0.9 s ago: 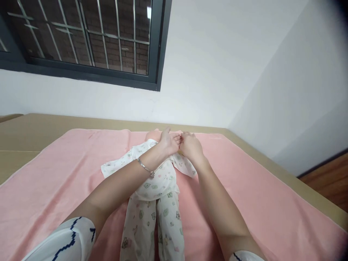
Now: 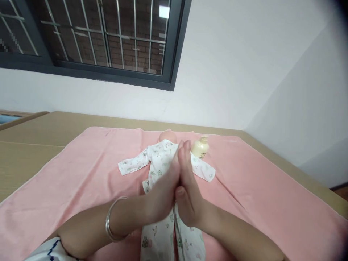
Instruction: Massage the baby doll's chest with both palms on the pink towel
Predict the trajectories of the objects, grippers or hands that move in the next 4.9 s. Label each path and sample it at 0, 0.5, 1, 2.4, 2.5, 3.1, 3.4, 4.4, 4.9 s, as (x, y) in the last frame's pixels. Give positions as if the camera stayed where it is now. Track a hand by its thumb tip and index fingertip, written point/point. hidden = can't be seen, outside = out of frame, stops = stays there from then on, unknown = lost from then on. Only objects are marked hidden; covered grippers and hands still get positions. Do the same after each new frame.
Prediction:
right hand: (176, 191)/(186, 150) outside/(173, 193) (153, 242)/(152, 195) (167, 157)/(168, 147) (165, 158)/(162, 149) (166, 159)/(165, 148) (172, 151)/(173, 144) (171, 151)/(170, 145) (169, 154)/(168, 148)

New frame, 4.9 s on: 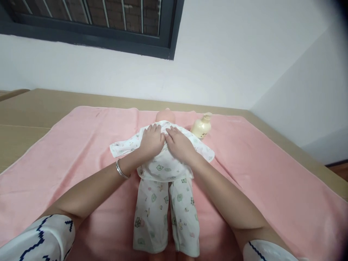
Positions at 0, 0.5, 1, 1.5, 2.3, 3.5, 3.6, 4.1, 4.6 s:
left hand: (162, 134)/(162, 126) (161, 131)/(161, 124) (166, 137)/(166, 128) (164, 134)/(162, 131) (161, 135)/(160, 136) (163, 129)/(163, 128) (162, 130)/(162, 129) (163, 132)/(161, 131) (165, 135)/(165, 131)
right hand: (167, 134)/(166, 128) (167, 137)/(165, 130) (169, 132)/(168, 125) (170, 132)/(168, 130) (167, 139)/(175, 133) (169, 136)/(171, 139) (169, 135)/(170, 137) (169, 136)/(171, 138) (168, 133)/(171, 129)

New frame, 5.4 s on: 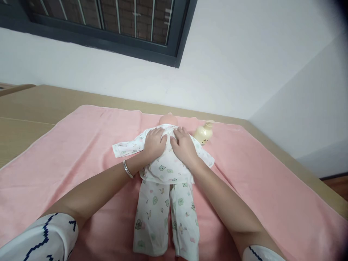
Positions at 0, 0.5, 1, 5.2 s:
left hand: (165, 134)/(166, 129) (163, 133)/(165, 129) (163, 135)/(165, 129) (173, 134)/(170, 115)
right hand: (173, 136)/(173, 129) (171, 138)/(169, 128) (169, 142)/(167, 132) (177, 151)/(176, 127)

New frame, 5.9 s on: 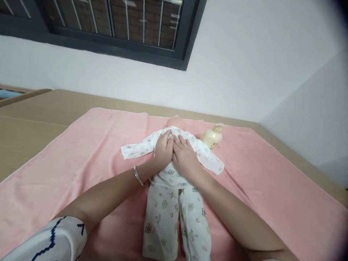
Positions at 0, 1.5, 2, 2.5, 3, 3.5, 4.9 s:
right hand: (174, 149)/(169, 138) (178, 144)/(174, 139) (178, 143)/(178, 136) (179, 141)/(180, 133) (179, 143)/(176, 136) (180, 145)/(177, 136) (180, 143)/(178, 133)

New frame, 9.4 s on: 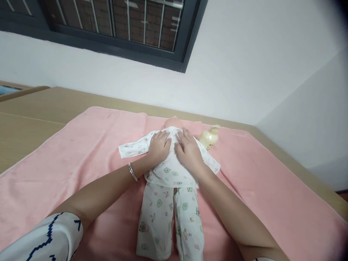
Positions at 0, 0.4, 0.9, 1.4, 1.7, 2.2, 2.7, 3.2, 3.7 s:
left hand: (169, 138)/(170, 133) (168, 137)/(170, 133) (168, 137)/(170, 133) (168, 138)/(170, 133) (185, 153)/(184, 141) (199, 113)/(205, 118) (190, 123)/(198, 129) (177, 129)/(189, 135) (172, 125)/(187, 130)
right hand: (176, 143)/(176, 132) (176, 143)/(175, 133) (172, 146)/(171, 136) (172, 147)/(174, 135) (193, 156)/(190, 138) (213, 133)/(212, 120) (211, 132)/(208, 125) (206, 130)/(211, 122) (216, 127)/(215, 124)

